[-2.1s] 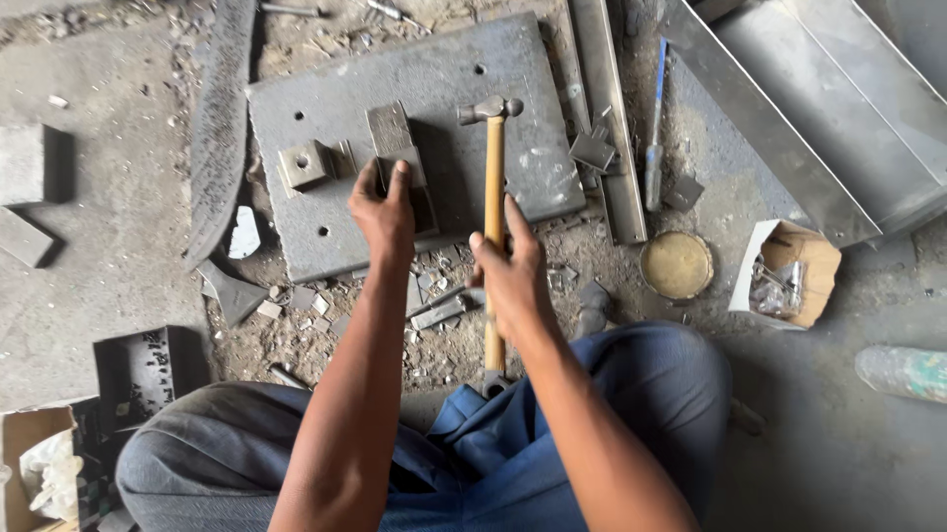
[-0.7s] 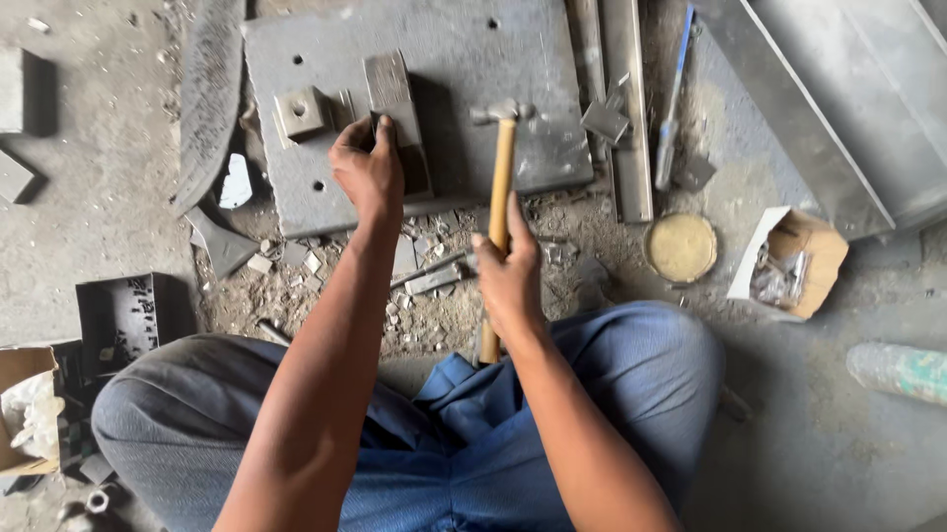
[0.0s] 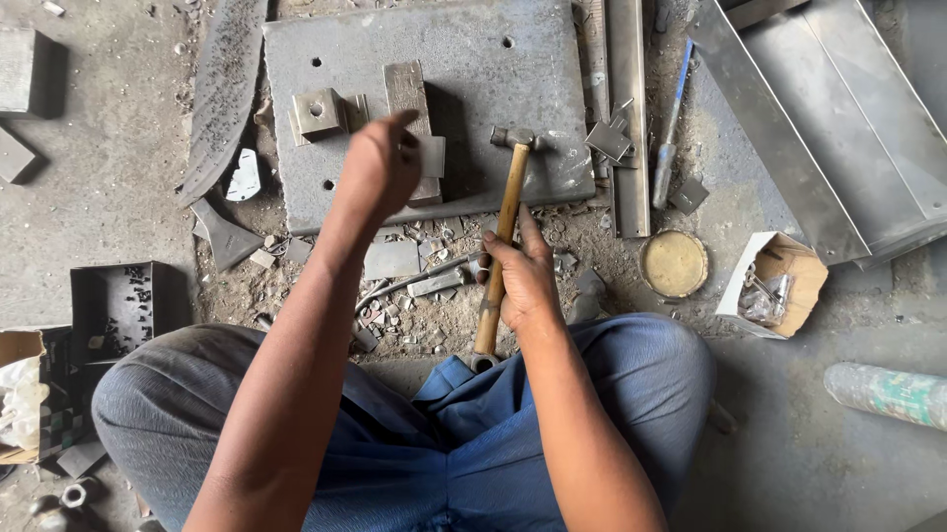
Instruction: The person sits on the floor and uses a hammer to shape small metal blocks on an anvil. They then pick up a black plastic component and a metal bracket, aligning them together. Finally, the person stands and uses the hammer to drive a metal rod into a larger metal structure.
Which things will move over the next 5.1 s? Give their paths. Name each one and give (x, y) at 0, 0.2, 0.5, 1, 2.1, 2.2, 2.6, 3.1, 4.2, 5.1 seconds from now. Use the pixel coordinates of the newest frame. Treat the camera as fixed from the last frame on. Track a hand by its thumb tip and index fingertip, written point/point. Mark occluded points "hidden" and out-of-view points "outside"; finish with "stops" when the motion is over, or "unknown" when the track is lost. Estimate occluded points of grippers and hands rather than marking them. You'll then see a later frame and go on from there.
small wooden-handled ball-peen hammer: (506, 225) (504, 224) (503, 223) (477, 156) (537, 216) (537, 219) (536, 223) (534, 219) (488, 228) (477, 245)
bent sheet-metal bracket: (425, 155) (420, 156) (402, 141) (407, 144) (353, 155) stops
bent sheet-metal bracket: hidden hidden hidden hidden (333, 332) (333, 332) hidden hidden (415, 149) (409, 151)
left hand: (409, 153)/(409, 109) (409, 140)/(385, 131) (383, 133)/(374, 137) (400, 142)/(386, 150) (348, 229)/(315, 214) (343, 293)/(314, 264) (347, 324)/(344, 297) (413, 148)/(409, 144) (414, 149)/(401, 141) (400, 146)/(397, 140)
right hand: (486, 237)/(510, 198) (492, 225)/(498, 210) (499, 219)/(498, 216) (475, 195)/(497, 145) (520, 219)/(536, 185) (520, 221)/(533, 188) (518, 221)/(536, 184) (512, 220)/(528, 180) (471, 239)/(500, 193) (456, 255)/(496, 209)

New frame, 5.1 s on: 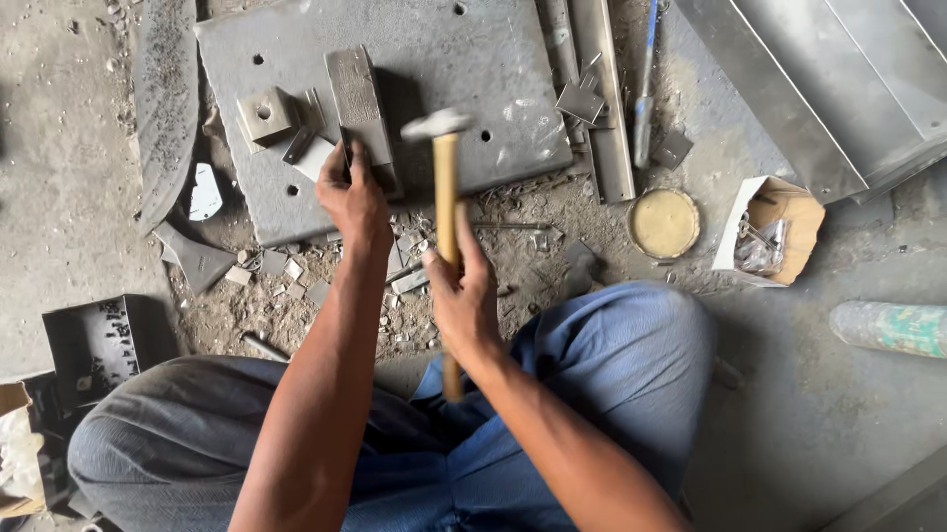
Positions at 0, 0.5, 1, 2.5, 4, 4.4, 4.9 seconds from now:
small wooden-handled ball-peen hammer: (447, 236) (450, 202) (433, 235) (471, 246) (386, 155) (481, 283) (504, 351)
bent sheet-metal bracket: (367, 146) (363, 148) (360, 143) (352, 157) (339, 144) (341, 141) (89, 70)
left hand: (356, 142)/(354, 135) (354, 150)/(351, 143) (351, 145)/(345, 139) (344, 158)/(305, 161) (345, 149)/(341, 155) (345, 148)/(339, 152) (54, 83)/(109, 88)
right hand: (427, 251)/(461, 196) (421, 231)/(458, 179) (425, 263)/(452, 207) (453, 236)/(456, 226) (393, 185)/(367, 131) (450, 298)/(463, 236) (408, 253)/(449, 187)

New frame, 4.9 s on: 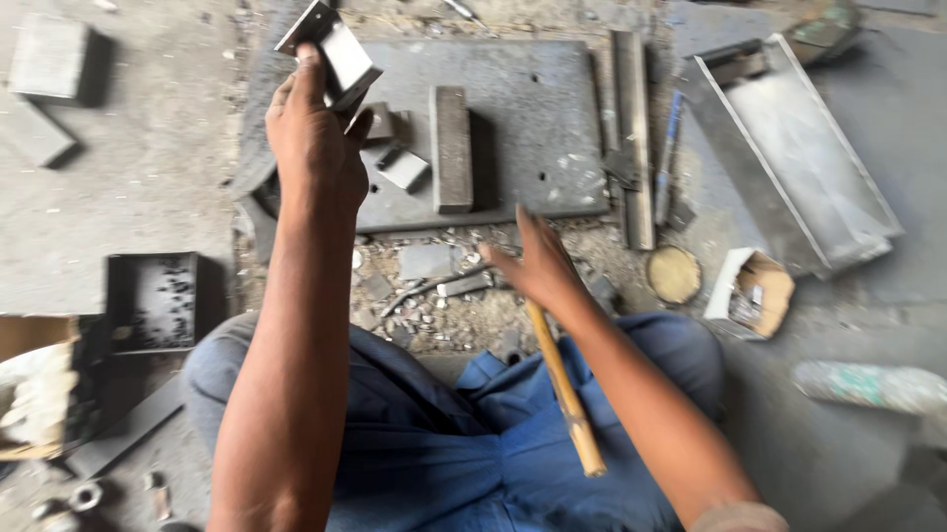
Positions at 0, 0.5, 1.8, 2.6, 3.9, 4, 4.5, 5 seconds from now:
bent sheet-metal bracket: (333, 56) (169, 52) (282, 75) (507, 186) (515, 177) stops
long rectangular steel block: (451, 148) (457, 128) (490, 90) stops
glossy black plastic plate: (293, 176) (293, 176) (365, 191) (506, 234) stops
left hand: (306, 59)/(326, 72) (178, 76)/(185, 77) (285, 81)/(302, 86) (504, 191)/(518, 208) (509, 202)/(511, 200) stops
right hand: (487, 253)/(524, 208) (439, 142)/(483, 104) (364, 179)/(373, 180) (527, 216)/(530, 207) (542, 198)/(534, 199) (542, 198)/(533, 199) (555, 193)/(541, 197) (547, 199)/(536, 201)

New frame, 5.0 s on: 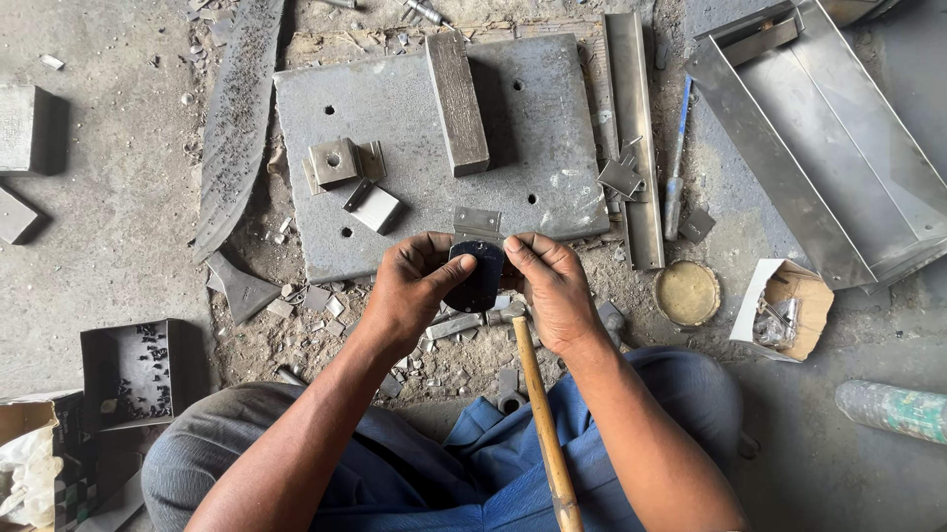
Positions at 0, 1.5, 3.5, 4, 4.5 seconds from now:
right hand: (515, 244)/(502, 246) (550, 219)/(531, 226) unknown

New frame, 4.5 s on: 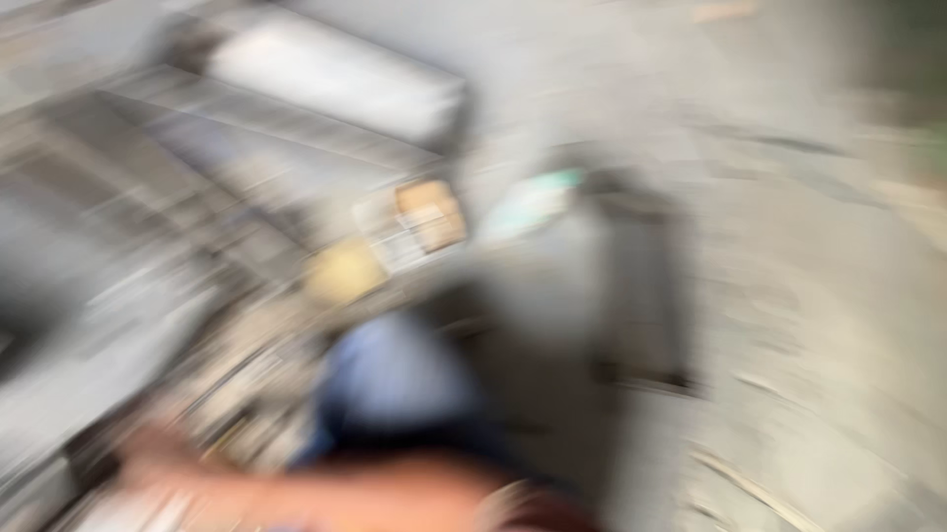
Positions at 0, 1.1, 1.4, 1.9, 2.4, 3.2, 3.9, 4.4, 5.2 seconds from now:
bent sheet-metal bracket: hidden (51, 484) (53, 480) (52, 483) (56, 479) (57, 479) (58, 483) (67, 478) (76, 468)
left hand: (24, 481)/(2, 475) outside outside outside outside outside outside outside outside
right hand: (160, 426)/(156, 387) (71, 481)/(74, 435) (77, 477)/(78, 433) (68, 485)/(70, 439) (76, 479)/(74, 434) (72, 478)/(73, 435) (74, 478)/(74, 435) (80, 476)/(79, 433) (116, 467)/(107, 416)

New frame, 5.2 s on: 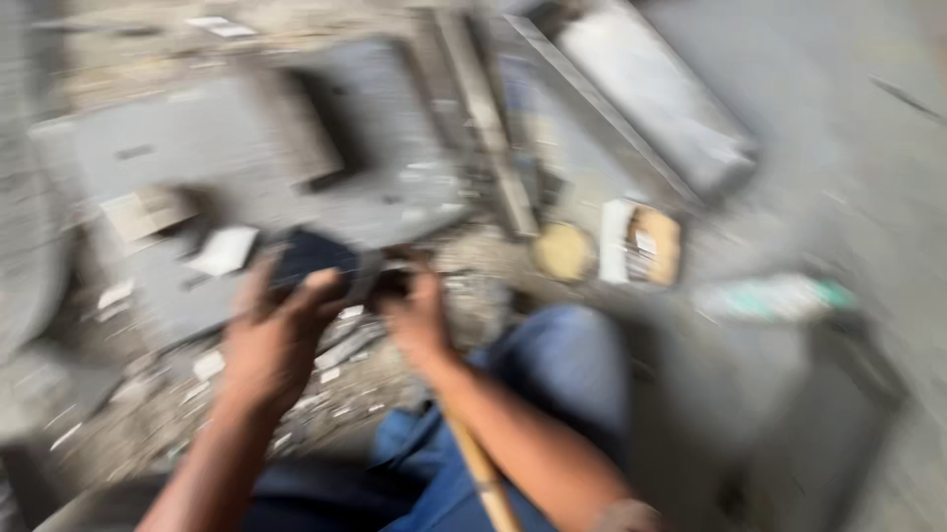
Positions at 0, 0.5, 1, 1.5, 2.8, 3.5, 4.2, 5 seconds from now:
small wooden-handled ball-peen hammer: (468, 446) (468, 446) (383, 373) outside outside (374, 311) outside hidden
bent sheet-metal bracket: (360, 278) (338, 283) (137, 289) outside hidden hidden outside outside
glossy black plastic plate: (314, 263) (297, 250) (122, 255) outside outside outside outside outside
left hand: (324, 281)/(308, 248) (300, 264)/(276, 222) (133, 264)/(78, 215) outside outside outside outside outside
right hand: (369, 293)/(381, 253) (371, 266)/(367, 246) (423, 327)/(424, 270) (48, 202)/(48, 153) (215, 370)/(219, 376) (446, 307)/(447, 277) outside outside

